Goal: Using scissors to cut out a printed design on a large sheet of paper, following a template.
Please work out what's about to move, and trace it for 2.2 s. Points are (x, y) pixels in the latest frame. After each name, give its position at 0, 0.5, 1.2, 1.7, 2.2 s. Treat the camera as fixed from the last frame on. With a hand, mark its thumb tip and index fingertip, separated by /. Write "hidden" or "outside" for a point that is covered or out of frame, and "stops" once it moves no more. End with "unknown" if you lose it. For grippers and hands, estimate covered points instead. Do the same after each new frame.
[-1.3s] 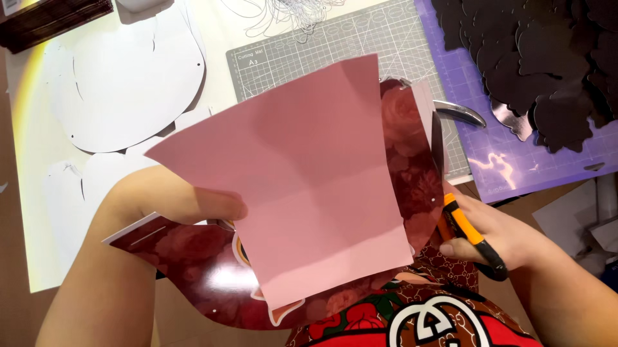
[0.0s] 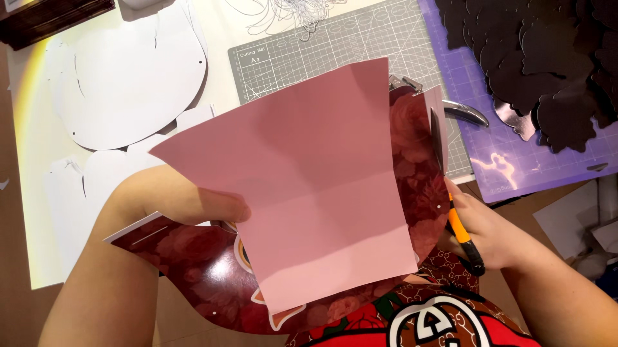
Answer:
dark red floral printed sheet with pink paper template: (299, 205) (301, 207) (308, 210) stops
right hand: (445, 231)/(422, 228) (441, 230)/(415, 203) (432, 226)/(412, 182) (436, 227)/(411, 191) (429, 239)/(411, 206)

